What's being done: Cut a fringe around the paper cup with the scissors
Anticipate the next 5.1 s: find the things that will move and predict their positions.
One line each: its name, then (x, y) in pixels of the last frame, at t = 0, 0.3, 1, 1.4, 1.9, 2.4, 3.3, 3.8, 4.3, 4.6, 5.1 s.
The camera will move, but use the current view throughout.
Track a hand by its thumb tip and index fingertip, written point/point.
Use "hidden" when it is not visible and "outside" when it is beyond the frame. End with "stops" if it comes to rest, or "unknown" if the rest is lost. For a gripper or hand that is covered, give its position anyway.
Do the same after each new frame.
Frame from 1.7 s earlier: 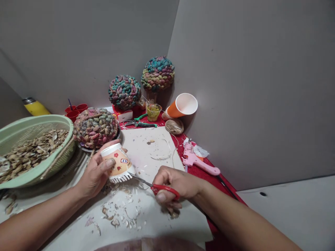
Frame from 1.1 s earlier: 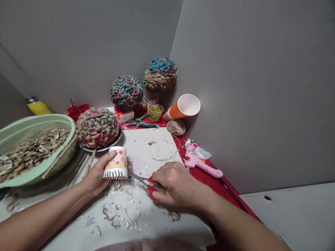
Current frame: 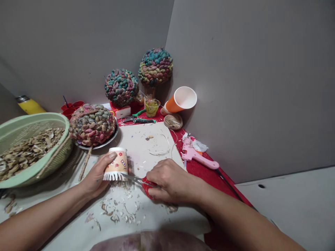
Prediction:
patterned paper cup with fringe: (116, 165) (117, 168) (115, 167) (115, 168) (114, 163) (113, 157) (116, 158) (116, 159) stops
red-handled scissors: (143, 183) (143, 185) (143, 186) (143, 185) (145, 181) (151, 178) (147, 175) (149, 176) (149, 177) (149, 179) (148, 180)
left hand: (119, 152)/(125, 157) (118, 155)/(128, 153) (112, 156)/(119, 144) (113, 157)/(119, 144) (111, 153)/(118, 146) (106, 155)/(104, 140) (107, 152)/(111, 143) (112, 156)/(112, 145) (112, 157)/(114, 145) (114, 160)/(116, 147) (113, 159)/(113, 142)
right hand: (150, 187)/(157, 189) (149, 188)/(157, 191) (149, 191)/(157, 193) (149, 189)/(158, 192) (148, 183)/(160, 190) (148, 192)/(169, 187) (144, 195)/(164, 186) (146, 191)/(160, 191) (148, 192)/(161, 192) (148, 196)/(160, 195) (147, 197)/(161, 195)

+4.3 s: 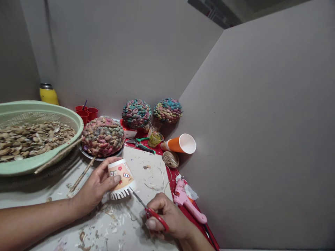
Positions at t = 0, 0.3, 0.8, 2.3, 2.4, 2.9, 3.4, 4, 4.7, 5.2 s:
red-handled scissors: (148, 209) (147, 212) (146, 212) (147, 209) (147, 211) (147, 212) (146, 214) (150, 213) (144, 208) (141, 207)
left hand: (121, 174)/(122, 161) (122, 178)/(123, 163) (123, 177)/(121, 158) (125, 179)/(120, 155) (125, 180)/(120, 154) (126, 181)/(118, 149) (126, 184)/(114, 147) (125, 192)/(115, 148) (125, 174)/(118, 150) (127, 179)/(121, 156)
right hand: (147, 227)/(154, 232) (146, 232)/(153, 236) (145, 233)/(154, 235) (145, 227)/(152, 233) (144, 227)/(152, 233) (147, 232)/(151, 239) (146, 233)/(151, 240) (157, 229)/(165, 236) (145, 213)/(154, 222) (143, 213)/(147, 217)

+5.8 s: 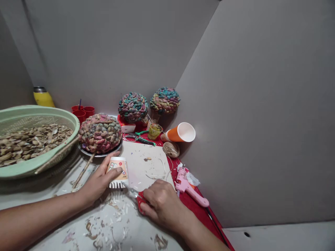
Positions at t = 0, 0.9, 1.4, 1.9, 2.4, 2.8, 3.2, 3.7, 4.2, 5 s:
patterned paper cup with fringe: (118, 172) (122, 179) (124, 175) (129, 169) (130, 172) (133, 173) (132, 171) (128, 168) (131, 169) (134, 177)
red-handled scissors: (139, 196) (151, 162) (155, 168) (157, 171) (169, 171) (163, 173) (164, 175) (162, 177) (161, 178) (163, 176)
left hand: (121, 166)/(119, 153) (123, 173)/(123, 155) (123, 170)/(121, 160) (127, 176)/(122, 159) (121, 164)/(126, 167) (123, 168)/(128, 173) (122, 166)/(129, 172) (121, 161)/(129, 169) (122, 163)/(128, 170) (125, 167)/(128, 166)
right hand: (141, 200)/(148, 206) (147, 166)/(156, 175) (149, 172)/(158, 181) (152, 175)/(160, 186) (159, 176)/(170, 189) (154, 177)/(166, 190) (154, 179)/(166, 191) (152, 182)/(163, 193) (150, 183)/(163, 194) (152, 181)/(166, 193)

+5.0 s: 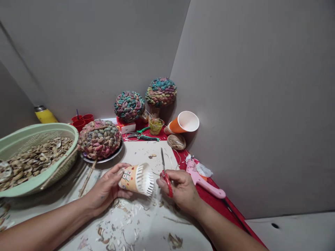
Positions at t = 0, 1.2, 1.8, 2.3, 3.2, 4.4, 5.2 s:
patterned paper cup with fringe: (137, 178) (130, 177) (125, 176) stops
red-handled scissors: (165, 174) (152, 202) (161, 203) (159, 202) (158, 203) (156, 201) (155, 202)
left hand: (125, 170)/(130, 168) (120, 173)/(123, 162) (115, 170)/(119, 157) (115, 172)/(120, 158) (116, 173)/(119, 158) (115, 173)/(119, 158) (120, 171)/(122, 157)
right hand: (154, 181)/(171, 191) (151, 218)/(167, 212) (161, 226)/(178, 210) (158, 223)/(175, 213) (156, 224)/(172, 214) (153, 222)/(173, 212) (151, 224)/(171, 212)

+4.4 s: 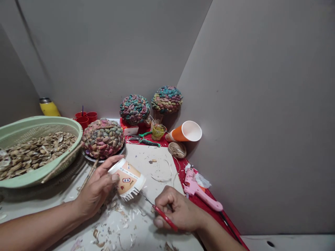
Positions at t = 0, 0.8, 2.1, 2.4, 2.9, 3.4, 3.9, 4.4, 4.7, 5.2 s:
left hand: (120, 174)/(124, 159) (124, 172)/(126, 158) (123, 168)/(124, 155) (122, 171)/(123, 156) (121, 174)/(122, 155) (121, 180)/(119, 154) (122, 182)/(120, 156) (125, 167)/(123, 157) (126, 168)/(123, 159) (128, 172)/(125, 163)
right hand: (153, 228)/(172, 219) (150, 230)/(170, 220) (151, 227)/(171, 219) (151, 230)/(169, 221) (153, 228)/(169, 223) (159, 226)/(167, 228) (161, 228)/(170, 228) (158, 217)/(174, 218) (159, 211)/(165, 217) (155, 210)/(161, 213)

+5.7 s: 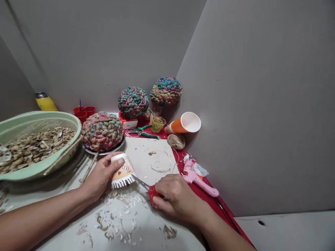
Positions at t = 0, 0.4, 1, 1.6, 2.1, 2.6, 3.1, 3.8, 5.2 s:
patterned paper cup with fringe: (123, 171) (124, 165) (125, 163) (127, 165) (127, 166) (128, 165) (128, 165) (128, 167) (128, 164)
red-handled scissors: (150, 190) (158, 197) (159, 195) (157, 192) (157, 193) (157, 191) (158, 190) (156, 193) (160, 193)
left hand: (125, 160)/(125, 155) (119, 157)/(119, 148) (120, 156)/(119, 147) (123, 159)/(122, 149) (124, 159)/(123, 149) (123, 159)/(123, 148) (123, 159)/(123, 148) (123, 161)/(124, 149) (122, 158)/(123, 146)
right hand: (154, 192)/(164, 203) (157, 218)/(178, 206) (156, 214)/(174, 205) (151, 211)/(172, 202) (152, 211)/(171, 205) (153, 210)/(172, 203) (153, 208)/(173, 202) (152, 214)/(172, 205) (156, 211)/(174, 204)

